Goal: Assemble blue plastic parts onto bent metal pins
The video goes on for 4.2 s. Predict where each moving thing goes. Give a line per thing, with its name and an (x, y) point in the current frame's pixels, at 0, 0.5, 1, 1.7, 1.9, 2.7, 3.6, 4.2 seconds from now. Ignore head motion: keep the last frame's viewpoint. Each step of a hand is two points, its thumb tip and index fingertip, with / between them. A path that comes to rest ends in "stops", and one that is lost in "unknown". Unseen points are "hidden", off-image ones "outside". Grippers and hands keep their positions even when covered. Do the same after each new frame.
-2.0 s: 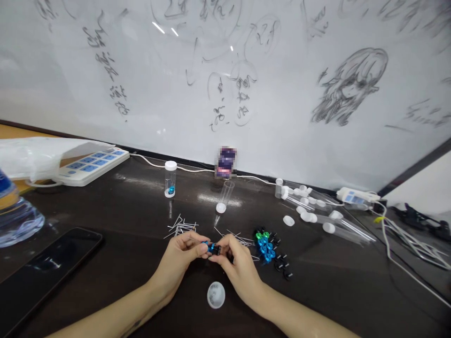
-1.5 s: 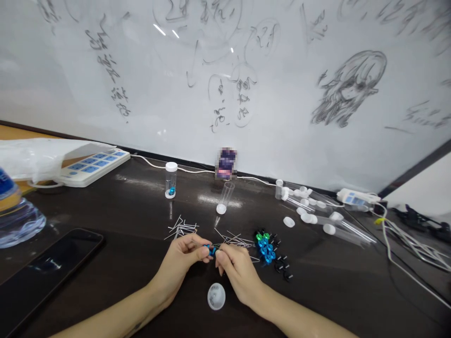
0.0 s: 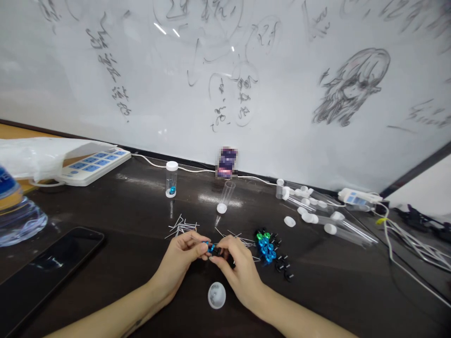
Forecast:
right hand: (214, 254)/(217, 257) (214, 254)/(219, 260) (213, 253)/(218, 259) (219, 248)/(221, 266) (214, 254)/(219, 256) (217, 250)/(220, 266) stops

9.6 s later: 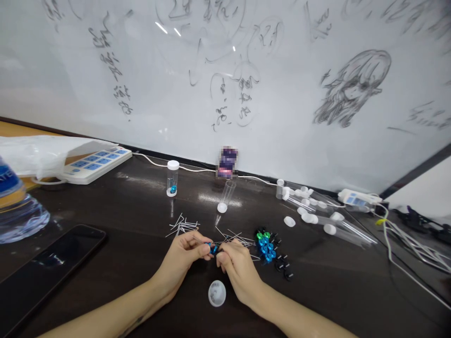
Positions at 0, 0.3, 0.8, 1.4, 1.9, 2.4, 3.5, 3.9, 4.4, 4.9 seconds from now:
right hand: (219, 251)/(221, 268) (213, 254)/(219, 259) (213, 253)/(218, 262) (211, 254)/(217, 260) (214, 252)/(220, 262) (216, 254)/(217, 265) (219, 251)/(217, 264) (215, 254)/(217, 255) (215, 254)/(216, 250) (217, 251)/(219, 259)

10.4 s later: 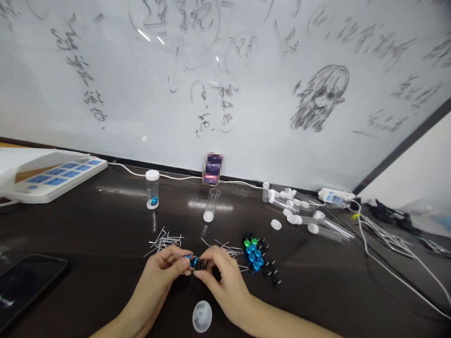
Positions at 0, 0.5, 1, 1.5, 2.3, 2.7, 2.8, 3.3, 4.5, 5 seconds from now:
right hand: (198, 271)/(200, 270) (200, 267)/(201, 268) (204, 262)/(200, 274) (204, 262)/(202, 275) (200, 267)/(200, 267) (202, 264)/(203, 275) (204, 263)/(202, 269) (199, 269)/(200, 268) stops

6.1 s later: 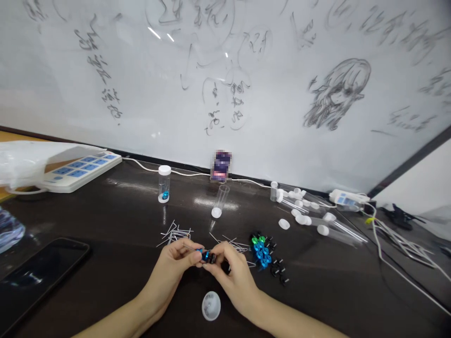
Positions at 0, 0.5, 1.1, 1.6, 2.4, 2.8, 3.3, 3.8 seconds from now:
right hand: (207, 262)/(211, 265) (206, 264)/(211, 267) (207, 263)/(211, 265) (208, 261)/(210, 265) (206, 263)/(210, 263) (205, 263)/(211, 265) (207, 261)/(212, 274) (209, 259)/(214, 280)

